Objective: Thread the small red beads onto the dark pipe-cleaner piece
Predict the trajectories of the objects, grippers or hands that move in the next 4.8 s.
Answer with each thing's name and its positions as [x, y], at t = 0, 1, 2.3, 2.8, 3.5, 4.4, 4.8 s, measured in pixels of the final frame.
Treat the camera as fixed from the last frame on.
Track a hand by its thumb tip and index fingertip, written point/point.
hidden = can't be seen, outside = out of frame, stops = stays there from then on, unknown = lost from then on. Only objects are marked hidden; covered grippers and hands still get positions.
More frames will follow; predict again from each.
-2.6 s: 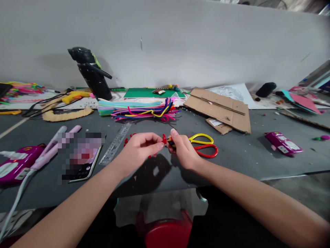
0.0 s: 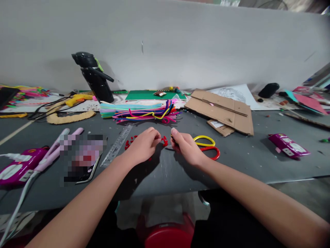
left hand: [158, 139]/[158, 143] [158, 143]/[162, 145] [164, 140]/[163, 144] [167, 139]/[165, 142] [165, 139]/[164, 142] [164, 144]/[166, 147] [166, 145]/[168, 147]
right hand: [171, 132]/[174, 148] [163, 139]/[166, 146] [173, 132]/[174, 153] [172, 133]/[172, 153] [173, 131]/[172, 152] [176, 135]/[176, 153] [175, 136]/[175, 153]

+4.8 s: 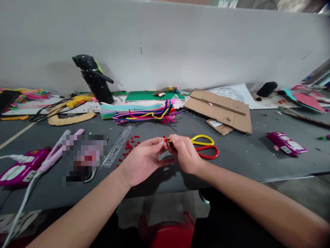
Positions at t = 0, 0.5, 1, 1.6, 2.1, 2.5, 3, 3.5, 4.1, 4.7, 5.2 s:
left hand: [164, 144]/[167, 146] [164, 144]/[166, 147] [164, 144]/[166, 147] [164, 144]/[167, 148] [164, 143]/[165, 148] [155, 143]/[160, 143] [152, 143]/[161, 144] [152, 144]/[161, 144] [155, 143]/[162, 144] [165, 146]/[165, 151] [166, 146]/[166, 150]

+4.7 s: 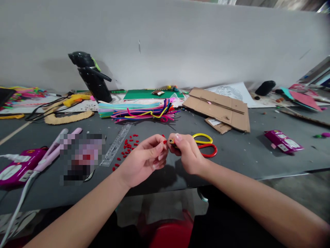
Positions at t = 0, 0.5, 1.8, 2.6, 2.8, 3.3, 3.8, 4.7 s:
small red bead-like piece: [165, 142] [166, 142] [167, 141] [167, 141] [168, 141] [168, 142] [165, 140] [144, 141]
left hand: [164, 144]/[164, 150] [165, 144]/[165, 149] [165, 143]/[166, 148] [166, 143]/[165, 149] [166, 143]/[165, 149] [167, 143]/[165, 150] [164, 141]/[164, 147] [143, 142]/[143, 145]

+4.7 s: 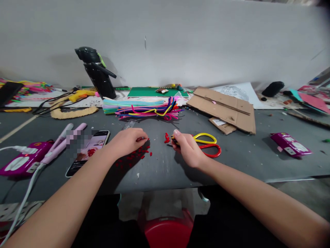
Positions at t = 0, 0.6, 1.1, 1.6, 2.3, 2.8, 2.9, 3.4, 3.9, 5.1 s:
dark lighter with red button: [175, 140] [178, 133] [170, 132] [168, 132] [167, 135] [174, 125] [175, 127] [177, 129] [179, 128] [173, 139]
left hand: [146, 140]/[146, 142] [143, 141]/[146, 143] [144, 136]/[142, 140] [141, 135]/[142, 136] [143, 137]/[145, 140] [162, 138]/[163, 138] [163, 138]/[163, 138] [162, 137]/[161, 140] [162, 136]/[162, 137] [163, 132]/[164, 132]
right hand: [174, 130]/[176, 149] [173, 136]/[172, 137] [167, 138]/[168, 139] [163, 139]/[169, 139] [168, 141]/[167, 141] [162, 133]/[163, 134] [163, 134]/[163, 135] [164, 136]/[167, 132] [166, 133]/[167, 131] [170, 126]/[168, 144]

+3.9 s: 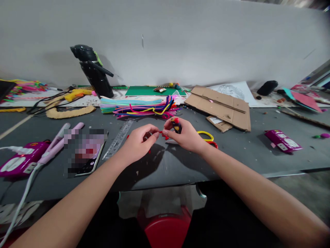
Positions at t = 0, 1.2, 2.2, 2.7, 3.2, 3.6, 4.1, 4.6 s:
dark lighter with red button: [177, 126] [171, 136] [170, 137] [172, 136] [172, 136] [170, 135] stops
right hand: [164, 131]/[166, 129] [169, 124]/[167, 141] [169, 122]/[165, 142] [171, 122]/[171, 144] [171, 124]/[171, 144] [172, 127]/[170, 144] stops

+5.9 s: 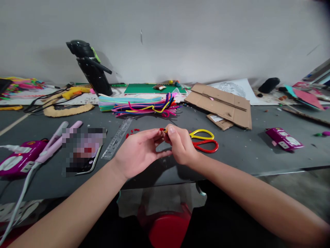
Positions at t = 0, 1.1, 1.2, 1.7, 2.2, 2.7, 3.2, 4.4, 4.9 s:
dark lighter with red button: [167, 134] [170, 137] [170, 137] [172, 137] [170, 136] [170, 136] [172, 135] [176, 133] [174, 134]
small red bead-like piece: [162, 130] [155, 124] [158, 126] [160, 129] [161, 128] [162, 128] [162, 128] [148, 133] [143, 135]
left hand: [158, 132]/[163, 133] [156, 126]/[156, 128] [157, 128]/[157, 130] [154, 131]/[157, 134] [154, 131]/[158, 133] [157, 132]/[159, 132] [158, 132]/[159, 132] [145, 136]/[146, 136] [140, 135]/[142, 136]
right hand: [169, 128]/[169, 142] [169, 123]/[169, 146] [168, 123]/[168, 146] [169, 127]/[170, 145] [168, 124]/[168, 146] [170, 125]/[170, 145] [171, 119]/[170, 142] [175, 121]/[176, 141] [172, 123]/[174, 141]

